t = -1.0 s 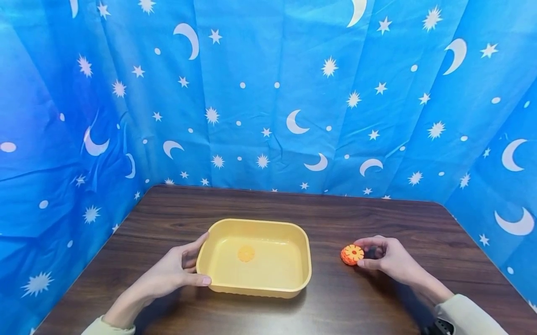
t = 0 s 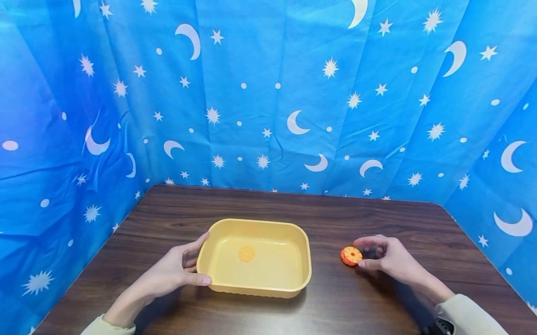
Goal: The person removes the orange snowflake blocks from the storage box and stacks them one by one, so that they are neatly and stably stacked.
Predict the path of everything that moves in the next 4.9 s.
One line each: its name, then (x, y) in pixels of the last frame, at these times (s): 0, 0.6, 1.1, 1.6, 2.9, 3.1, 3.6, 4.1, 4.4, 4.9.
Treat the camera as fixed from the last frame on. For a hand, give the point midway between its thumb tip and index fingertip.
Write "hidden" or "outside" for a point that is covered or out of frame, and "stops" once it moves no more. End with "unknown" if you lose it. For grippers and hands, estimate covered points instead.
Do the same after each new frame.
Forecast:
orange snowflake block: (247, 253) (247, 253) (247, 253) (247, 253) (246, 253) (246, 255) (247, 261) stops
right hand: (358, 253) (335, 241) (301, 242) (275, 244) (253, 255) (253, 258) (253, 261) (256, 263) (253, 261) (252, 261)

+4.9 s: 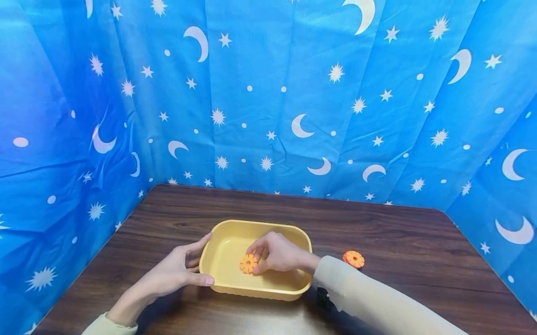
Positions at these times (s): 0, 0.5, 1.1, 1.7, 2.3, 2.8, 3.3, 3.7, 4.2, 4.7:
orange snowflake block: (248, 263) (252, 256) (257, 247) (260, 251) (270, 254) (279, 249) (293, 251) (304, 250) (322, 252) (345, 256)
right hand: (254, 263) (257, 256) (262, 249) (266, 253) (276, 255) (286, 251) (299, 252) (310, 252) (328, 253) (351, 258)

